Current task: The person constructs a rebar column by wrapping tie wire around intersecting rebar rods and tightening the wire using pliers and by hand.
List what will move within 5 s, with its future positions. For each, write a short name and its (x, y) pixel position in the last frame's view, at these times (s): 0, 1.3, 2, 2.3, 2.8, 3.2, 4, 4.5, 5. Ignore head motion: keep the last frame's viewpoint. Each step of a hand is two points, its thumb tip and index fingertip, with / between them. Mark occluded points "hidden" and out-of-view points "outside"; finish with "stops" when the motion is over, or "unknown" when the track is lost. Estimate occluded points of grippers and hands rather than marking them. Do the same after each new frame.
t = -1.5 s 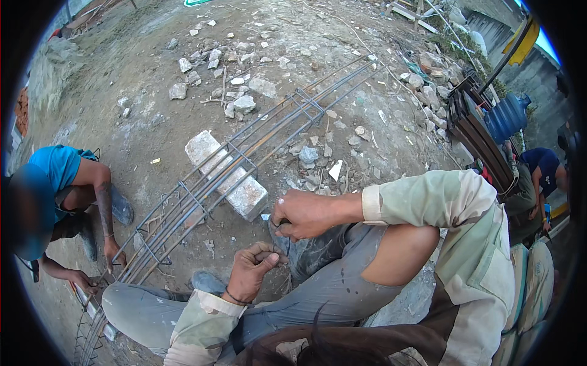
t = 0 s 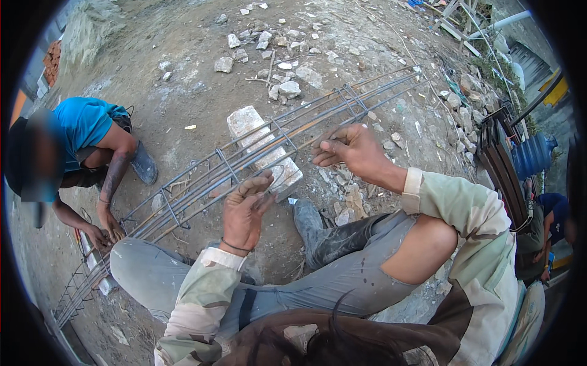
thin tie wire: (275, 174) (267, 143) (253, 139) (261, 137) (272, 135) (255, 121) stops
left hand: (275, 197)/(276, 176) (267, 144)/(271, 144) (265, 140)/(269, 141) (270, 139)/(272, 140) (271, 137)/(274, 135) (266, 132)/(267, 128) stops
right hand: (325, 145)/(319, 150) (273, 130)/(284, 134) (277, 98)/(283, 104) (274, 111)/(284, 114) (268, 125)/(274, 125) (272, 121)/(276, 120) (286, 122)/(280, 120) stops

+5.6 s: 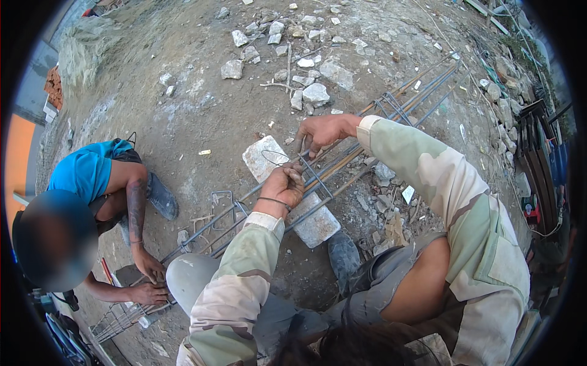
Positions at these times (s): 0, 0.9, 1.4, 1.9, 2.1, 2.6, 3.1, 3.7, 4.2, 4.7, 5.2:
thin tie wire: (279, 157) (288, 149) (287, 145) (298, 145) (292, 141) (275, 130) hidden hidden hidden hidden hidden
left hand: (290, 161)/(292, 163) (293, 156)/(288, 154) (291, 142)/(281, 144) (297, 138)/(288, 138) (307, 141)/(298, 137) (267, 109)/(268, 104) (228, 267)/(224, 248) (246, 270)/(248, 249) (244, 276)/(239, 254) (275, 266)/(279, 254) (276, 268)/(281, 257)
right hand: (311, 156)/(303, 153) (305, 156)/(295, 149) (299, 148)/(298, 145) (307, 150)/(301, 145) (301, 148)/(293, 144) (296, 144)/(286, 139) (302, 142)/(291, 139) (285, 139)/(288, 136) (382, 241)/(386, 236) (405, 217)/(409, 210) (435, 204)/(437, 197)

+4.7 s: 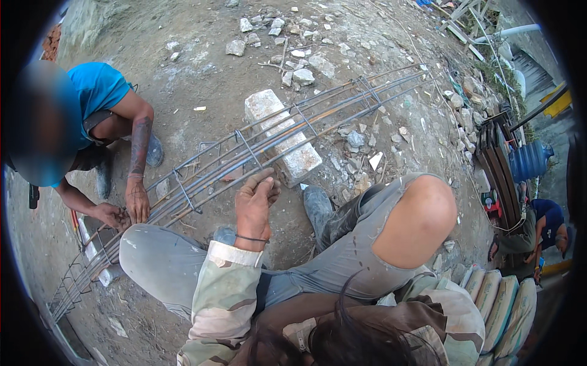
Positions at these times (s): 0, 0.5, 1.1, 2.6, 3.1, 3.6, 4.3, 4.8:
long metal pliers: hidden hidden (357, 50) (295, 73) (296, 90) (297, 93) (288, 85) (300, 91)
left hand: (269, 179)/(272, 171) (269, 179)/(274, 173) (319, 179)/(316, 172) (300, 202)/(293, 197) (303, 192)/(296, 185) (302, 138)/(297, 117) (305, 134)/(297, 121) (309, 132)/(298, 119)
right hand: (372, 179)/(375, 174) (398, 165)/(400, 161) (375, 44)/(360, 35) (296, 69)/(290, 66) (298, 73)/(296, 70) (302, 79)/(301, 76) (296, 71)/(295, 68) (313, 83)/(311, 78)

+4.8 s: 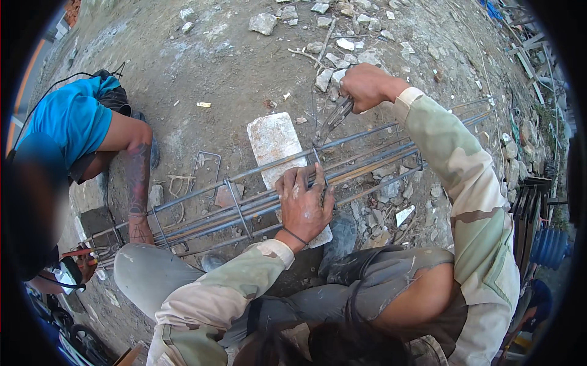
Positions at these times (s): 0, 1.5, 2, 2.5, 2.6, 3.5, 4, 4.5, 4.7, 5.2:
thin tie wire: (315, 142) (299, 145) (308, 145) (303, 146) (314, 143) (303, 144) (299, 147) (305, 147) (306, 144) hidden
long metal pliers: (338, 113) (336, 104) (335, 106) (326, 98) (339, 98) (335, 103) (322, 99) (333, 103) (336, 102) (321, 84)
left hand: (331, 191)/(321, 168) (340, 189)/(327, 166) (342, 189)/(329, 165) (346, 192)/(335, 166) (348, 191)/(336, 164) (347, 193)/(333, 161) (348, 192)/(334, 161) (346, 192)/(333, 161) (347, 194)/(333, 163) (315, 170)/(301, 150)
right hand: (359, 107)/(358, 98) (355, 89)/(343, 79) (347, 91)/(359, 68) (334, 82)/(328, 63) (342, 86)/(353, 67) (340, 88)/(361, 66) (335, 80)/(323, 69) (355, 89)/(344, 70) (352, 85)/(356, 70) (344, 83)/(377, 98)

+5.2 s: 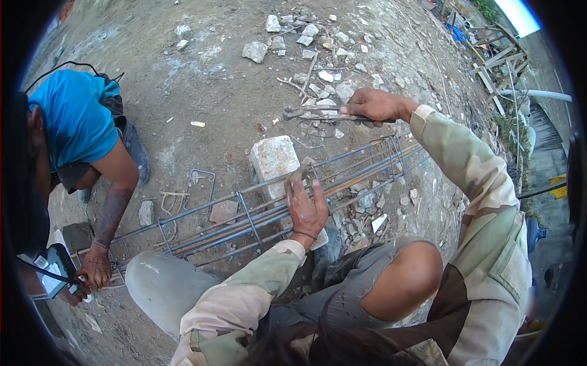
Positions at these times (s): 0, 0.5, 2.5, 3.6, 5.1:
long metal pliers: (321, 113) (304, 178) (288, 224) stops
left hand: (315, 182)/(302, 165) (313, 217)/(295, 196) (394, 182)/(396, 187) (376, 131)/(373, 129) (361, 132)/(360, 126)
right hand: (339, 112)/(363, 124) (333, 204)/(335, 214) (398, 202)/(399, 191) (386, 176)/(388, 176) (387, 173)/(387, 171)

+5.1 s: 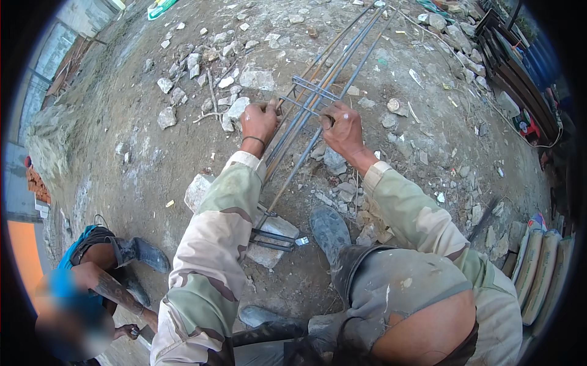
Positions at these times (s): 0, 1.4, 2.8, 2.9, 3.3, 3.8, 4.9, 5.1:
rectangular steel stirrup: (301, 107) (295, 123) (291, 123) (285, 122) (293, 123) (293, 123) (287, 121) (292, 120)
thin tie wire: hidden hidden (332, 167) (326, 165) (320, 169) (317, 158) (327, 147) hidden
left hand: (269, 104)/(267, 100) (274, 106)/(270, 111) (311, 127)/(311, 141) (301, 132)/(302, 145) (289, 157)/(290, 160) (302, 151)/(305, 155) (307, 121)/(310, 133) (313, 123)/(314, 135)
right hand: (323, 118)/(322, 115) (322, 133)/(324, 130) (344, 162)/(341, 164) (340, 157)/(336, 160) (336, 168)/(338, 175) (336, 144)/(334, 152) (349, 167)/(343, 158) (341, 205)/(329, 186)

